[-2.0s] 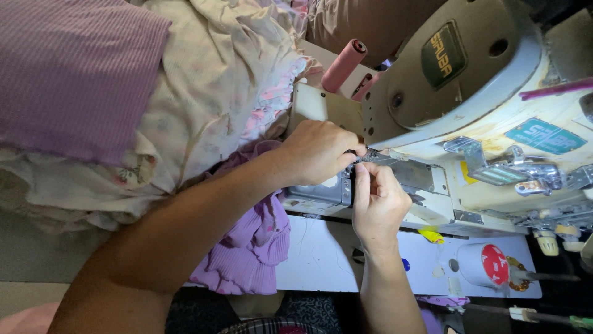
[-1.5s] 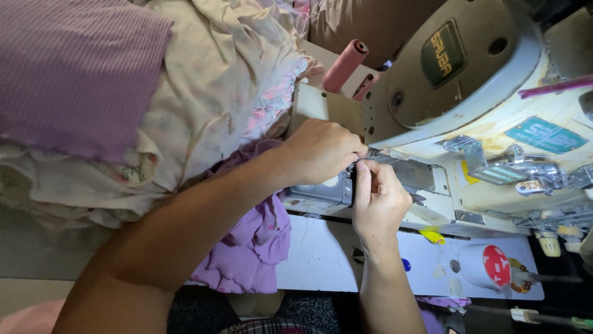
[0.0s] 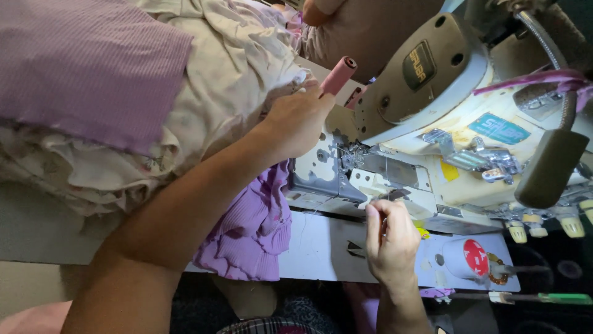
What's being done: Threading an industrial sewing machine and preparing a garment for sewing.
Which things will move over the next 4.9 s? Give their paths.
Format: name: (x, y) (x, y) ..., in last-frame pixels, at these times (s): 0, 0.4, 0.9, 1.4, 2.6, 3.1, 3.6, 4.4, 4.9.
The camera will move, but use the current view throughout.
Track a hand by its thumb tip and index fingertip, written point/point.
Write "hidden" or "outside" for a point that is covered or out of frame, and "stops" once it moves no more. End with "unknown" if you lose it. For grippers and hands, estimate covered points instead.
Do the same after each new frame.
blue thread snips: (356, 250) (356, 250) (356, 250) (356, 250) (356, 250) (356, 250) (356, 250) (375, 260) (369, 251)
left hand: (316, 120)/(326, 117) (348, 202)/(356, 189) (351, 168)/(338, 173) (338, 145)/(329, 142) (350, 156)/(346, 157) (349, 156)/(349, 156) (350, 157)/(346, 157) (318, 203)/(313, 218) (333, 283)/(320, 274)
right hand: (372, 207)/(372, 210) (371, 207)/(368, 208) (363, 192)/(364, 193) (358, 169)/(357, 170) (356, 167)/(357, 170) (356, 166)/(356, 170) (357, 165)/(359, 166) (381, 264)/(379, 258) (356, 248)/(362, 231)

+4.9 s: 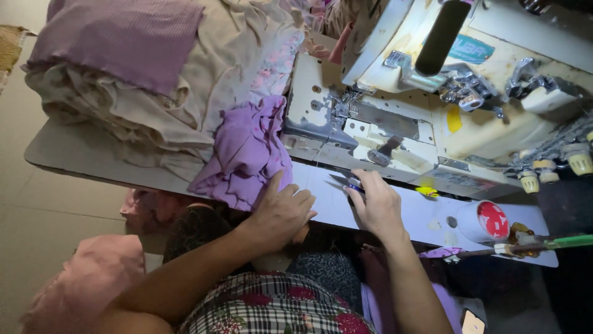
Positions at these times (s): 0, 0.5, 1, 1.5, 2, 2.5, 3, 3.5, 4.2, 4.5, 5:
lilac ribbed garment with pink dots: (247, 153) (247, 153) (247, 153) (247, 153) (254, 187) (280, 201) (288, 223) (288, 218) (273, 170) (281, 155) (309, 153)
blue thread snips: (351, 183) (332, 175) (395, 202) (391, 206) (406, 216) stops
left hand: (319, 212)/(308, 204) (316, 213)/(303, 207) (340, 253)/(339, 225) (278, 190)/(266, 184) (304, 241)/(293, 231) (269, 188)/(271, 175) (283, 199)/(293, 181) (258, 179)/(264, 172) (331, 98)/(334, 93) (330, 90)/(332, 90) (329, 102)/(326, 105)
right hand: (347, 188)/(353, 172) (334, 185)/(336, 174) (387, 203)/(398, 192) (382, 210)/(391, 197) (356, 207)/(356, 193) (311, 186)/(309, 175) (337, 180)/(327, 173) (320, 169)/(312, 168) (330, 172)/(317, 151) (331, 148)/(329, 149) (353, 151)/(354, 142)

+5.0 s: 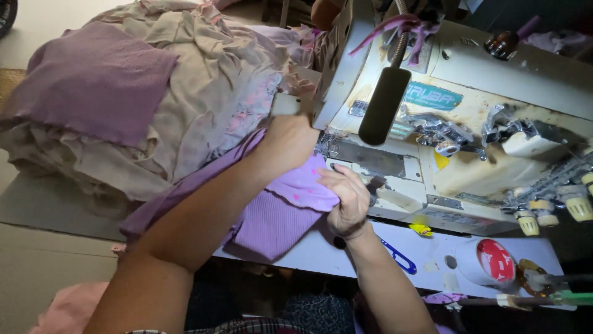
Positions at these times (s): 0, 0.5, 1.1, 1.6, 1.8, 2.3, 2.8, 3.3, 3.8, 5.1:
lilac ribbed garment with pink dots: (278, 202) (277, 182) (272, 187) (265, 188) (268, 189) (253, 199) (239, 201) (250, 182) (250, 194) (256, 178)
left hand: (308, 140)/(304, 143) (319, 125)/(305, 129) (316, 126)/(308, 129) (316, 120)/(311, 126) (306, 115)/(306, 114) (277, 170)/(260, 152) (315, 210)/(307, 185) (302, 243)/(314, 196) (305, 179)/(310, 169) (282, 183)/(283, 185)
right hand: (325, 199)/(328, 188) (325, 188)/(324, 180) (310, 199)/(313, 190) (308, 190)/(313, 182) (310, 185)/(314, 176) (313, 183)/(313, 169) (313, 225)/(315, 196) (309, 214)/(313, 211) (311, 183)/(313, 178) (313, 215)/(312, 207)

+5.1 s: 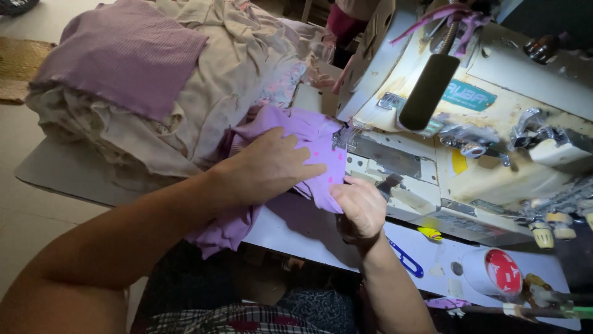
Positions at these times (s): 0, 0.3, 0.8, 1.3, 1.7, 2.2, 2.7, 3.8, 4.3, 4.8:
lilac ribbed garment with pink dots: (287, 158) (275, 168) (275, 169) (285, 190) (287, 193) (291, 180) (286, 165) (292, 189) (291, 188) (286, 172)
left hand: (302, 171)/(304, 172) (303, 147)/(308, 150) (281, 132)/(274, 136) (324, 169)/(313, 159) (321, 154)/(317, 151) (321, 134)/(326, 126) (320, 111)/(321, 110) (318, 164)/(317, 154) (324, 178)/(328, 171) (324, 163)/(317, 143)
right hand: (332, 204)/(331, 196) (332, 180)/(332, 174) (330, 172)/(330, 166) (322, 209)/(327, 190) (330, 199)/(331, 187) (333, 177)/(336, 173) (328, 171)/(332, 161) (324, 208)/(328, 198) (328, 194)/(332, 189) (338, 170)/(335, 167)

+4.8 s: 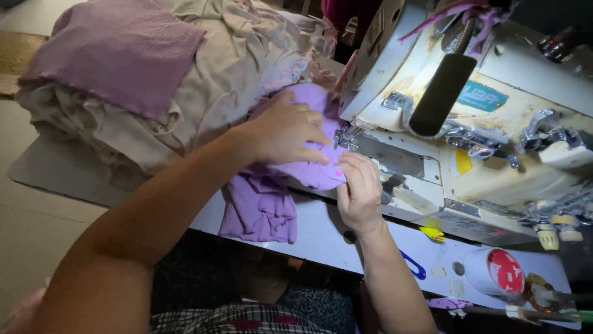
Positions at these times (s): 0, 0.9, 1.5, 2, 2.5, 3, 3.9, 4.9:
lilac ribbed garment with pink dots: (287, 172) (292, 148) (286, 176) (287, 167) (280, 150) (279, 156) stops
blue thread snips: (413, 265) (413, 265) (413, 265) (413, 265) (387, 255) (349, 202) hidden (325, 191)
left hand: (326, 163)/(319, 142) (330, 224)/(336, 184) (328, 164)/(331, 157) (298, 163)/(297, 156) (308, 169)/(299, 173) (310, 163)/(307, 171) (327, 208)/(320, 201) (303, 165)/(297, 180)
right hand: (340, 170)/(337, 167) (329, 206)/(334, 204) (334, 174)/(337, 171) (339, 176)/(347, 157) (388, 264)/(386, 246) (335, 201)/(347, 182) (288, 213)/(287, 189) (323, 194)/(324, 173)

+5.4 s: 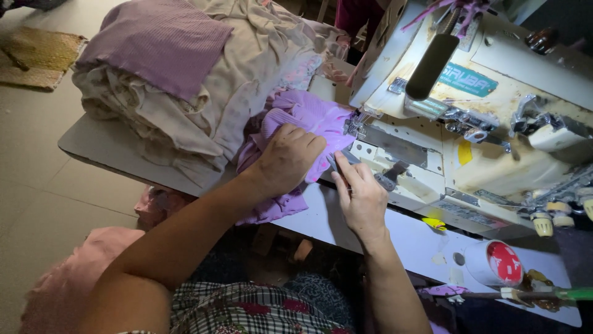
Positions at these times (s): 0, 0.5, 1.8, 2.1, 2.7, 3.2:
lilac ribbed garment with pink dots: (296, 135) (297, 136) (307, 172) (305, 173) (296, 158) (304, 137)
blue thread snips: (335, 165) (329, 159) (347, 212) stops
left hand: (317, 145)/(314, 152) (316, 147)/(313, 153) (311, 161)/(327, 152) (323, 150)/(320, 150) (335, 133)/(333, 130) (329, 189)/(345, 156)
right hand: (334, 174)/(336, 154) (330, 169)/(329, 152) (344, 192)/(341, 185) (343, 183)/(343, 181) (339, 166)/(345, 164) (337, 171)/(344, 168)

